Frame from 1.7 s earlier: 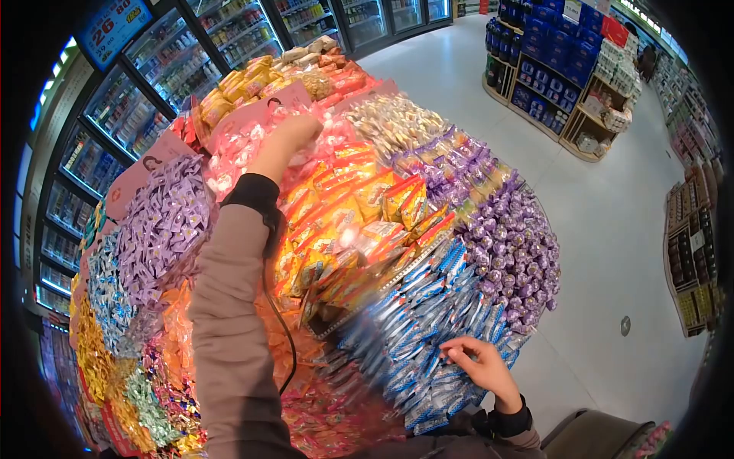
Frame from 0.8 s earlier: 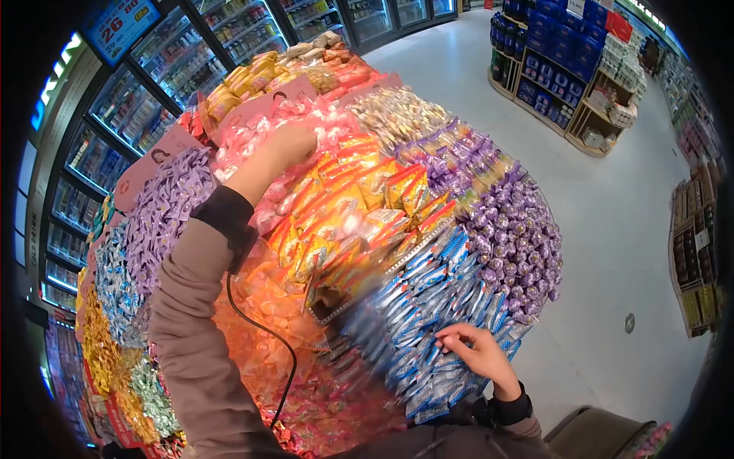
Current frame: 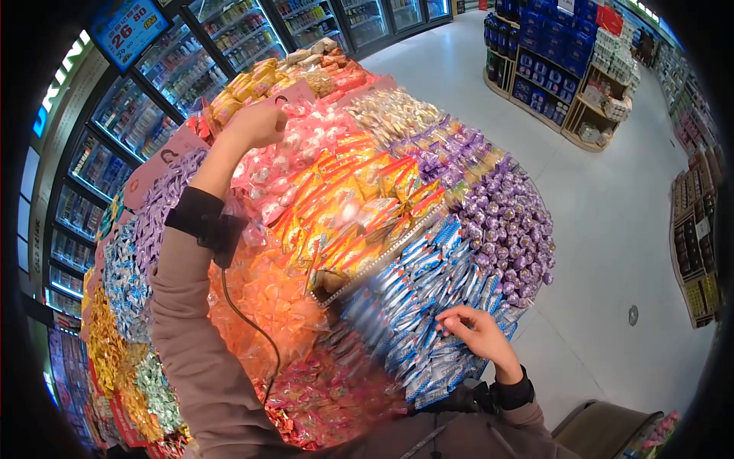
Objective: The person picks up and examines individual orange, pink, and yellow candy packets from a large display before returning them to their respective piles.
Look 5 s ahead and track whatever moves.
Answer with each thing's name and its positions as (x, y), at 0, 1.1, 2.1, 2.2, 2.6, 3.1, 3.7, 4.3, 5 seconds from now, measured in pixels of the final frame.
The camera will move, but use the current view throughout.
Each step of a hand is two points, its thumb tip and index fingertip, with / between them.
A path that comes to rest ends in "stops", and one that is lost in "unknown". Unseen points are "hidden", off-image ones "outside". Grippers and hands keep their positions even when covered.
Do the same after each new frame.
pink-wrapped white candy: hidden (486, 348) (465, 353) (465, 353) (462, 353) (462, 352) (438, 321) hidden hidden
left hand: (280, 135)/(277, 130) (487, 335)/(485, 321) (460, 332)/(458, 333) (459, 332)/(457, 333) (457, 331)/(455, 332) (457, 329)/(455, 330) (436, 325)/(433, 295) (272, 134)/(265, 129) (353, 200)/(354, 189)
right hand: (448, 321)/(440, 319) (477, 370)/(467, 337) (451, 377)/(445, 345) (451, 378)/(444, 345) (448, 377)/(441, 344) (447, 377)/(441, 342) (454, 358)/(448, 338) (468, 328)/(458, 316) (459, 342)/(450, 333)

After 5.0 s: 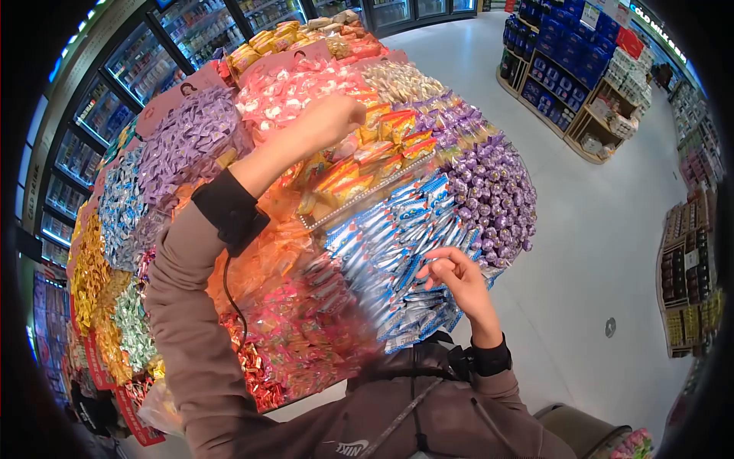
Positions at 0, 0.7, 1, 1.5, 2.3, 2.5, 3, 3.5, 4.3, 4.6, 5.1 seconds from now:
yellow snack packet with red edges: hidden (373, 127) (402, 134) (435, 212) (453, 161) (439, 179) (384, 184) (318, 196) (315, 205) (316, 201) hidden
left hand: (354, 127)/(357, 120) (359, 135)/(352, 130) (377, 125)/(375, 123) (416, 195)/(419, 189) (369, 169)/(379, 158) (341, 185)/(336, 175) (307, 202)/(291, 187) (292, 185)/(288, 182) (279, 195)/(274, 190) (296, 205)/(298, 200) (309, 204)/(316, 199)
right hand: (435, 266)/(427, 258) (456, 278)/(447, 269) (464, 247)/(459, 235) (440, 201)/(439, 180) (456, 169)/(459, 149) (442, 188)/(443, 170) (384, 193)/(385, 179) (326, 203)/(326, 189) (336, 214)/(328, 210) (343, 214)/(329, 206) (380, 228)/(376, 211)

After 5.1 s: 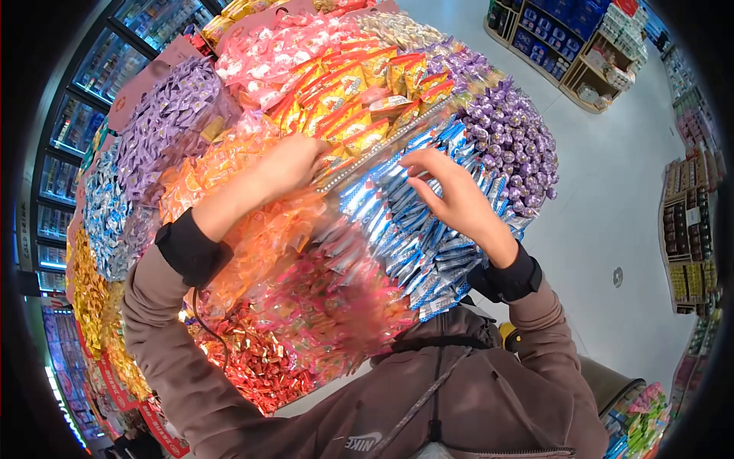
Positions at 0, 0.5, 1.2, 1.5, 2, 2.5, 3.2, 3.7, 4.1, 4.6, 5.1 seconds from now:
left hand: (320, 163)/(327, 156) (327, 170)/(332, 162) (388, 115)/(395, 98) (398, 115)/(397, 101) (412, 105)/(391, 105) (398, 100)/(384, 93) (419, 77)/(401, 72) (427, 90)/(411, 76) (437, 76)/(418, 80) (403, 59)/(396, 53) (397, 46)/(387, 55)
right hand: (414, 182)/(407, 162) (453, 223)/(449, 212) (492, 222)/(485, 215) (505, 215)/(498, 211) (503, 211)/(494, 209) (501, 213)/(494, 209) (513, 207)/(506, 203) (501, 199)/(495, 195) unknown

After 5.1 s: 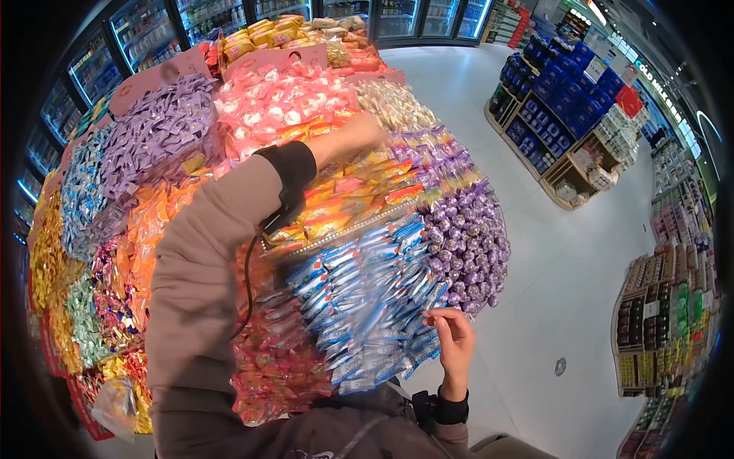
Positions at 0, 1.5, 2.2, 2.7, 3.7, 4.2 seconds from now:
yellow snack packet with red edges: hidden (423, 325) (409, 307) (351, 269) (305, 189) (321, 194)
left hand: (383, 135)/(370, 141) (404, 313)/(405, 321) (385, 320)/(397, 310) (344, 288)/(349, 267) (296, 207)/(294, 174) (322, 231)/(324, 220)
right hand: (439, 319)/(432, 314) (467, 320)/(435, 318) (420, 336)/(417, 309) (391, 325)/(387, 296) (336, 193)/(338, 185) (340, 189)/(345, 180)

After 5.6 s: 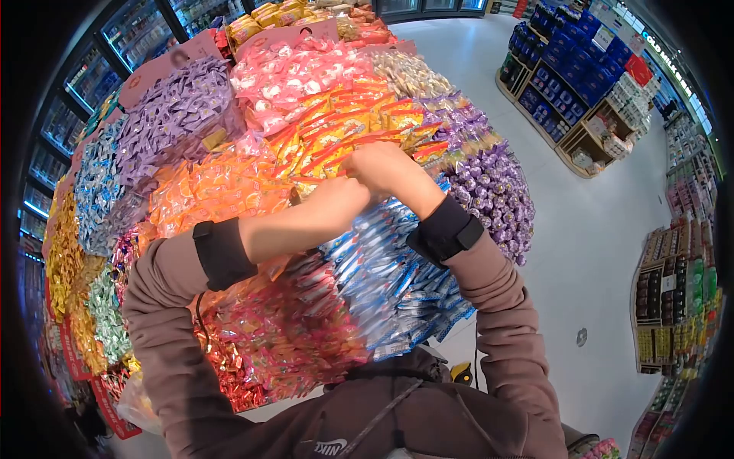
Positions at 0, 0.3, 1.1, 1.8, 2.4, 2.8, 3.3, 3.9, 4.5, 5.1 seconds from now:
orange candy packet: hidden hidden hidden (243, 122) (406, 422) (296, 442) (251, 441) (249, 449) (248, 450) (261, 432)
left hand: (351, 204)/(350, 201) (349, 208)/(348, 205) (308, 144)/(310, 138) (246, 107)/(248, 102) (371, 425)/(368, 435) (266, 449)/(270, 452) (231, 447)/(229, 444) (234, 448)/(225, 450) (227, 438)/(225, 437) (238, 421)/(246, 416)
right hand: (362, 181)/(354, 171) (364, 172)/(355, 167) (395, 165)/(382, 144) (475, 297)/(473, 283) (452, 391)/(422, 376) (334, 434)/(329, 422) (271, 436)/(276, 435) (265, 444)/(270, 443) outside (271, 442)/(272, 436)

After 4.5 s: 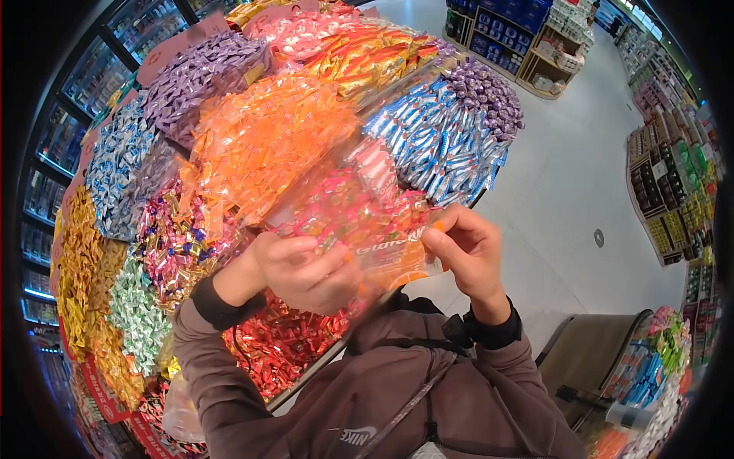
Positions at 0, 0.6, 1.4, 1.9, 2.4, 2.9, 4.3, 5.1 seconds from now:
orange candy packet: (392, 257) (397, 236) (397, 249) (281, 155) hidden hidden hidden hidden
left hand: (350, 280)/(349, 273) (369, 220)/(372, 223) (374, 234)/(379, 239) (288, 156)/(284, 143) (279, 142)/(268, 133) (282, 138)/(281, 127) (197, 114)/(197, 112) (362, 219)/(371, 223)
right hand: (428, 236)/(429, 242) (412, 248)/(406, 251) (410, 260)/(405, 265) (422, 234)/(414, 240) (410, 237)/(405, 244) (404, 234)/(398, 244) (405, 231)/(397, 241) (411, 262)/(402, 260)

